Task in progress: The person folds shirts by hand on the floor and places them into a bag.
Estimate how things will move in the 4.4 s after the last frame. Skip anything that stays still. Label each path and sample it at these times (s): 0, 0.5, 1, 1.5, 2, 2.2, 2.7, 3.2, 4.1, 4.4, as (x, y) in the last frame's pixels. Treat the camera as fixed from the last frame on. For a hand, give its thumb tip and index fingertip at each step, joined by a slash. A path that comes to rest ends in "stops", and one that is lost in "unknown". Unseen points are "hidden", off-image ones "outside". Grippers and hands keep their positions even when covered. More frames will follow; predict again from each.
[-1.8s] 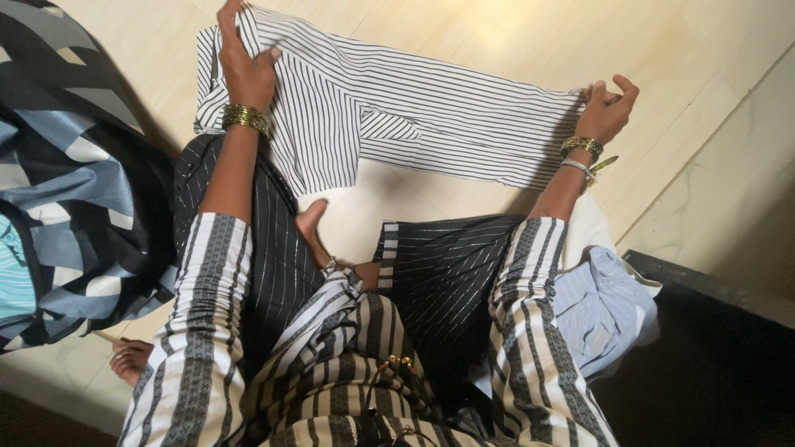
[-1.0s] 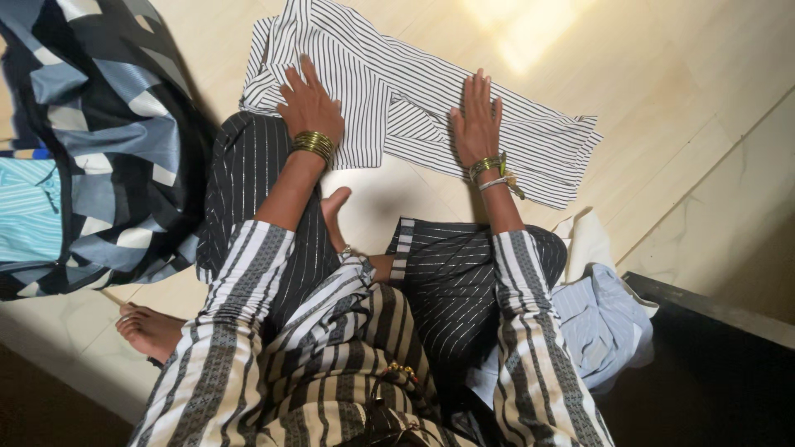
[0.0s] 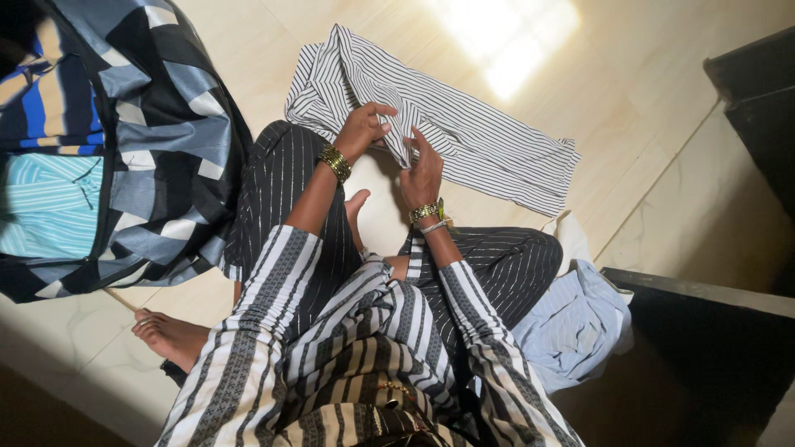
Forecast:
white shirt with black stripes: (429, 118) (411, 130) (412, 115) (415, 108) (415, 115) (411, 116) (414, 117) (415, 116) (416, 117) (422, 127)
left hand: (388, 126)/(394, 116) (350, 106)/(360, 88) (348, 67)/(347, 50) (394, 100)/(396, 65) (380, 86)/(384, 81) (376, 87)/(382, 88) (381, 79)/(380, 90) (390, 94)/(379, 99) (368, 70)/(371, 63) (380, 66)/(367, 39)
right hand: (405, 170)/(415, 130) (434, 121)/(423, 104) (441, 86)/(453, 66) (440, 78)/(453, 61) (412, 76)/(422, 57) (405, 100)/(419, 78) (421, 120)/(423, 106) (408, 135)/(399, 113) (407, 114)/(409, 89) (377, 107)/(394, 77)

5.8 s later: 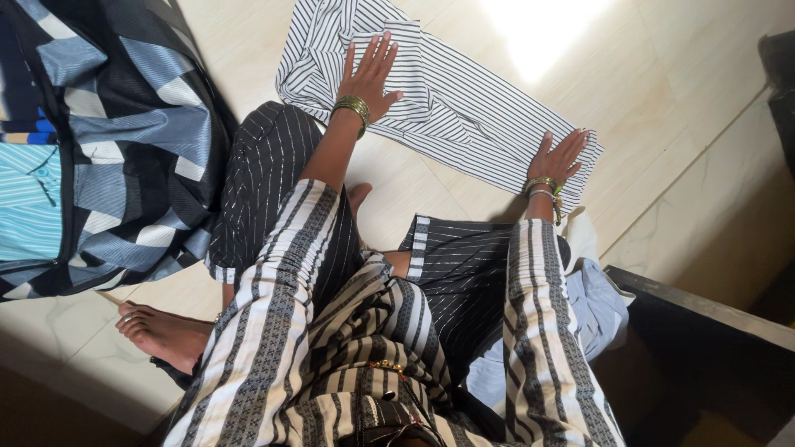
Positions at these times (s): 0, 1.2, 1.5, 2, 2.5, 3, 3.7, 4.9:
white shirt with black stripes: (432, 99) (432, 99) (432, 99) (428, 119) (426, 117) (414, 114) (405, 107) (412, 108)
left hand: (404, 94)/(396, 44) (397, 103)/(392, 53) (397, 124)/(391, 87) (390, 145)/(388, 119) (391, 145)/(389, 122) (394, 145)/(392, 123) (399, 126)/(396, 108) (403, 160)/(412, 119)
right hand: (550, 132)/(580, 128) (559, 157)/(584, 178) (548, 176)/(582, 191) (549, 179)/(571, 195) (549, 178)/(562, 186) (515, 143)/(525, 141) (476, 157)/(489, 141) (475, 135)/(476, 128)

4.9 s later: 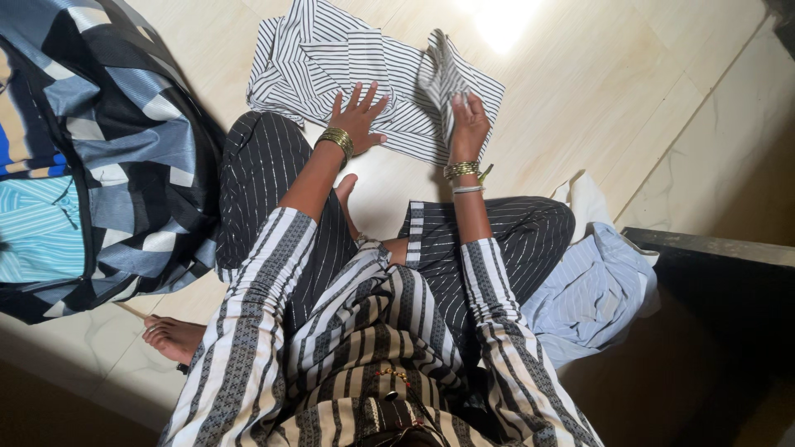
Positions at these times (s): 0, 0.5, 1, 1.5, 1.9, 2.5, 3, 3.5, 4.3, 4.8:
white shirt with black stripes: (375, 84) (367, 84) (367, 84) (367, 84) (367, 84) (362, 81) (369, 89) (437, 115) (395, 90) (414, 97)
left hand: (386, 140)/(389, 97) (387, 138)/(386, 96) (388, 121)/(386, 92) (391, 125)/(391, 99) (389, 120)/(382, 78) (386, 126)/(382, 85) (388, 132)/(389, 92) (411, 120)/(410, 87) (359, 68)/(327, 67) (384, 93)/(382, 91)
right hand: (453, 101)/(455, 94) (384, 133)/(399, 104) (438, 112)/(456, 94) (400, 125)/(419, 97) (404, 124)/(422, 99) (451, 121)/(480, 106) (465, 137)/(470, 137) (535, 132)/(544, 130) (395, 141)/(399, 92) (393, 151)/(408, 110)

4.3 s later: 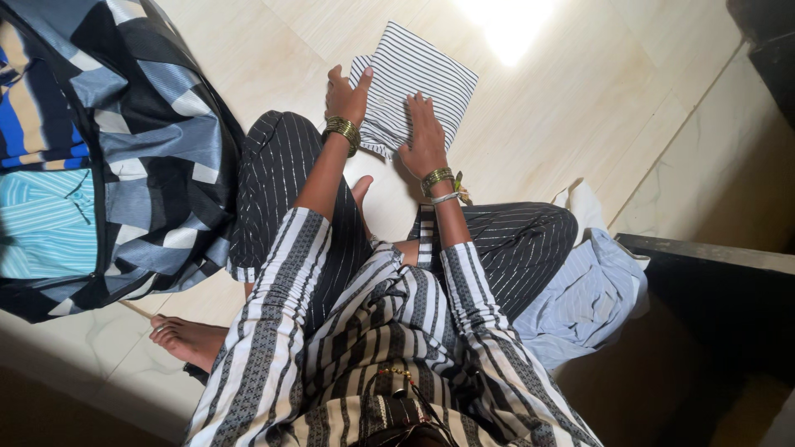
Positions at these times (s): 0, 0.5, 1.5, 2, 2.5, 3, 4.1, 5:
white shirt with black stripes: (414, 93) (429, 101) (430, 110) (431, 108) (417, 95) (425, 95) (422, 94) (424, 113)
left hand: (371, 72)/(338, 69) (394, 97)/(391, 95) (377, 79)/(375, 84) (388, 95)/(379, 96) (368, 83)/(362, 72) (395, 76)/(385, 74) (401, 91)/(405, 83) (429, 143)/(409, 111)
right hand: (403, 144)/(410, 96) (399, 154)/(417, 115) (474, 130)/(471, 135) (451, 129)/(468, 114) (440, 125)/(459, 104) (451, 115)/(462, 107) (426, 128)/(442, 108) (431, 144)/(447, 125)

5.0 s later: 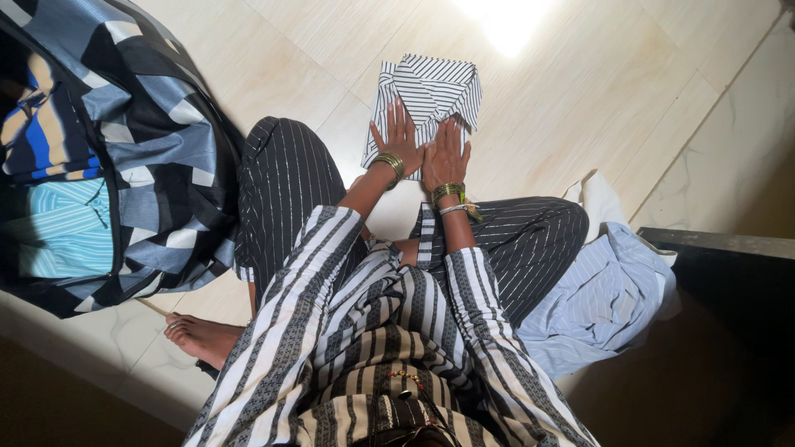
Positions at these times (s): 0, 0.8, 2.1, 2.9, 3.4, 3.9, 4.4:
left hand: (429, 141)/(408, 112) (424, 144)/(409, 115) (415, 146)/(408, 110) (426, 126)/(410, 103) (423, 117)/(413, 103) (417, 106)/(424, 103) (419, 111)/(422, 102)
right hand: (430, 141)/(446, 123) (428, 132)/(445, 110) (423, 123)/(449, 112) (425, 125)/(444, 105) (421, 129)/(438, 108) (414, 134)/(434, 112) (414, 135)/(431, 111)

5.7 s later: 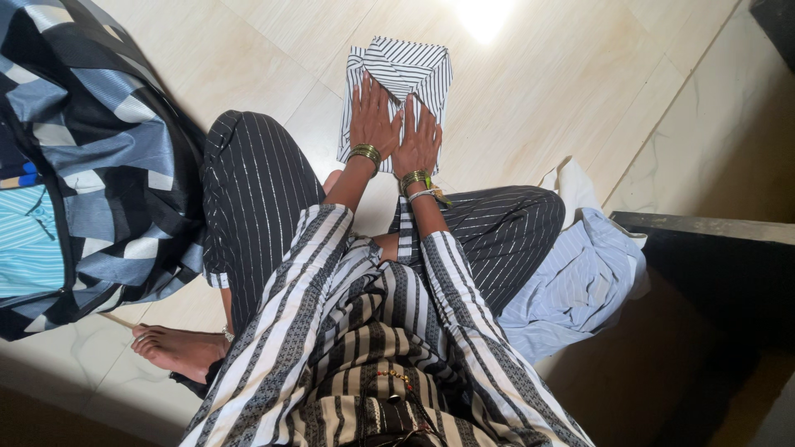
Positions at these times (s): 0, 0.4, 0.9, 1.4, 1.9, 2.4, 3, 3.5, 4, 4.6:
left hand: (401, 111)/(380, 86) (407, 118)/(370, 87) (426, 139)/(390, 106) (424, 125)/(396, 89) (420, 146)/(400, 115) (432, 153)/(404, 123) (400, 112)/(367, 79) (422, 125)/(401, 89) (434, 125)/(413, 83) (417, 118)/(397, 78)
right hand: (393, 126)/(411, 98) (395, 125)/(412, 99) (405, 122)/(429, 96) (409, 120)/(437, 98) (410, 121)/(436, 97) (410, 122)/(436, 98) (409, 118)/(437, 96) (408, 120)/(434, 97) (400, 128)/(432, 100) (408, 123)/(433, 97)

